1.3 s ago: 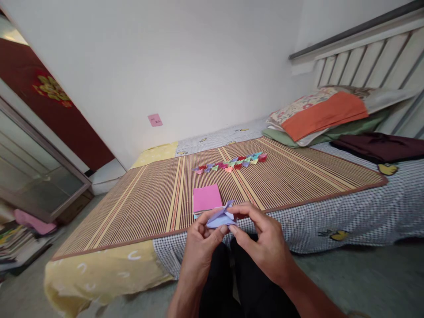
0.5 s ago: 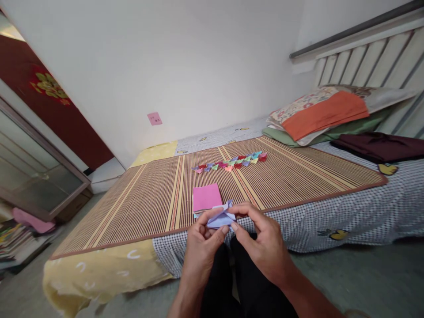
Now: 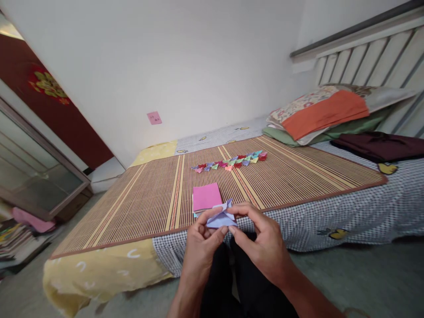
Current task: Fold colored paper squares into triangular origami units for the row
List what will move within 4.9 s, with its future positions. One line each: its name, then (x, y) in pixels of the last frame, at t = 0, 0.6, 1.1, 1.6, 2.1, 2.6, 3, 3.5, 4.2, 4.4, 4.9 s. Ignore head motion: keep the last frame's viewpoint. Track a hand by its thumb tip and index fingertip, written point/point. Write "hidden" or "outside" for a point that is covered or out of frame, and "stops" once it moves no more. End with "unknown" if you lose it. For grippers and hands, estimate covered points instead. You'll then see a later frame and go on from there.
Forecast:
lavender paper square: (221, 216) (219, 217) (218, 213) (218, 213) (218, 213) (217, 216) (222, 219) (225, 223) (228, 222) stops
left hand: (228, 226)/(221, 208) (224, 224)/(220, 208) (222, 220)/(214, 203) (222, 221)/(214, 203) (224, 221)/(216, 207) (222, 220)/(216, 209) (219, 218)/(219, 211) (227, 224)/(226, 214) (225, 225)/(222, 210) (227, 225)/(226, 214) (228, 224)/(225, 208)
right hand: (235, 226)/(229, 216) (234, 223)/(229, 214) (234, 219)/(231, 215) (230, 221)/(230, 221) (230, 222)/(229, 221) (227, 225)/(226, 227) (239, 216)/(234, 217) (238, 215)/(234, 220) (242, 216)/(238, 214) (241, 214)/(238, 209) (241, 215)/(238, 215)

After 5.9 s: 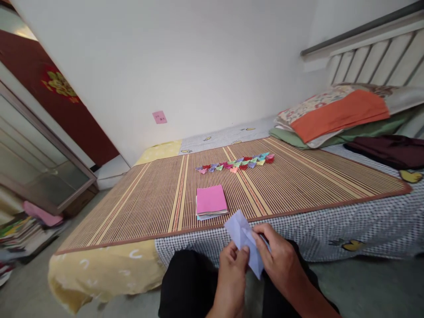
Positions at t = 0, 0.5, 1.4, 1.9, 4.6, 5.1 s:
lavender paper square: (244, 238) (219, 244) (165, 249) (169, 246) hidden hidden
left hand: (253, 242)/(256, 241) (209, 236)/(215, 244) (160, 244)/(160, 244) (159, 242)/(160, 243) unknown
right hand: (257, 233)/(254, 237) (236, 219)/(233, 212) (212, 202)/(212, 198) (212, 203)/(212, 198) (224, 194)/(224, 190) (214, 209)/(213, 196)

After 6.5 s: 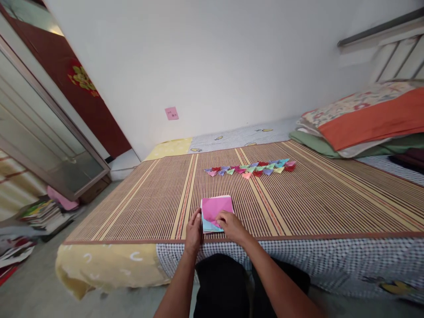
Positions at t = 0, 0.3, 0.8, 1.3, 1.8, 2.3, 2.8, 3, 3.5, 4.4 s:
pink paper square: (217, 208) (216, 206) (222, 205) (236, 237) (245, 235) (241, 225) (241, 220) (237, 215) (241, 207) (245, 214)
left hand: (201, 212)/(203, 208) (205, 213)/(201, 204) (216, 208)/(212, 200) (222, 231)/(224, 224) (217, 232)/(221, 232) (218, 220)/(219, 225) (219, 214)/(223, 215) (219, 214)/(221, 215) (220, 212)/(218, 222) (231, 218)/(226, 214)
right hand: (212, 220)/(212, 214) (216, 213)/(217, 210) (229, 210)/(229, 215) (252, 225)/(248, 220) (261, 226)/(257, 219) (268, 216)/(268, 227) (264, 213)/(268, 226) (262, 214)/(271, 228) (264, 216)/(268, 227) (258, 219)/(256, 211)

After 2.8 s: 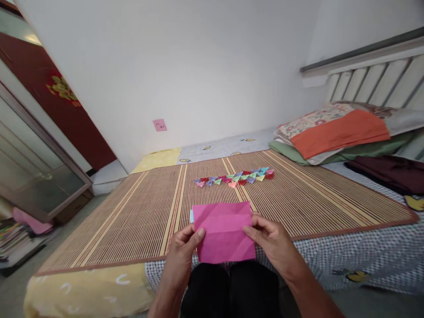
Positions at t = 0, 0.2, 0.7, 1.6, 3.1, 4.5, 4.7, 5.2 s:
pink paper square: (224, 232) (221, 228) (224, 221) (227, 227) (218, 228) (223, 227) stops
left hand: (205, 229)/(209, 229) (205, 229)/(207, 229) (205, 227)/(204, 236) (215, 231)/(212, 227) (217, 228)/(220, 243) (232, 238)/(235, 238) (229, 236)/(233, 238) (228, 239)/(231, 243)
right hand: (243, 225)/(247, 236) (242, 226)/(249, 237) (243, 227)/(247, 237) (238, 231)/(237, 223) (255, 225)/(247, 219) (242, 233)/(246, 244) (245, 231)/(248, 232) (239, 241)/(236, 232)

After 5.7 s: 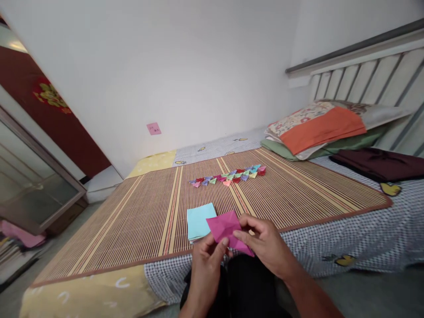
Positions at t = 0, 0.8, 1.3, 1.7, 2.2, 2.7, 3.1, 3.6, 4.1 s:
pink paper square: (228, 231) (226, 239) (224, 233) (224, 237) (226, 238) (224, 236) (228, 248) (229, 252) (227, 253)
left hand: (228, 235)/(232, 238) (217, 226)/(219, 240) (221, 235)/(223, 250) (231, 240)/(235, 242) (232, 242)/(234, 248) (231, 240)/(233, 241) (226, 245)/(230, 246) (225, 245)/(230, 251) (220, 242)/(222, 237)
right hand: (232, 232)/(234, 235) (243, 240)/(230, 237) (235, 231)/(238, 241) (237, 231)/(239, 240) (246, 226)/(251, 231) (243, 229)/(246, 239) (236, 230)/(234, 236) (222, 242)/(222, 247) (225, 243)/(228, 254)

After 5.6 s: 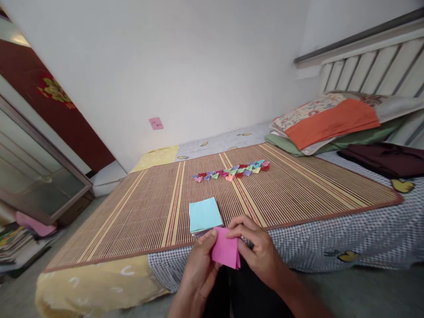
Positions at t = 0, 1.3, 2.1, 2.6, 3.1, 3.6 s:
pink paper square: (226, 248) (222, 235) (224, 239) (225, 237) (226, 248) (230, 256)
left hand: (222, 228)/(224, 233) (213, 225)/(213, 239) (218, 228)/(219, 240) (226, 236)/(222, 241) (220, 235)/(222, 233) (219, 233)/(219, 250)
right hand: (237, 232)/(226, 236) (228, 239)/(237, 247) (230, 239)/(231, 244) (235, 226)/(237, 239) (233, 227)/(231, 237) (228, 234)/(226, 239)

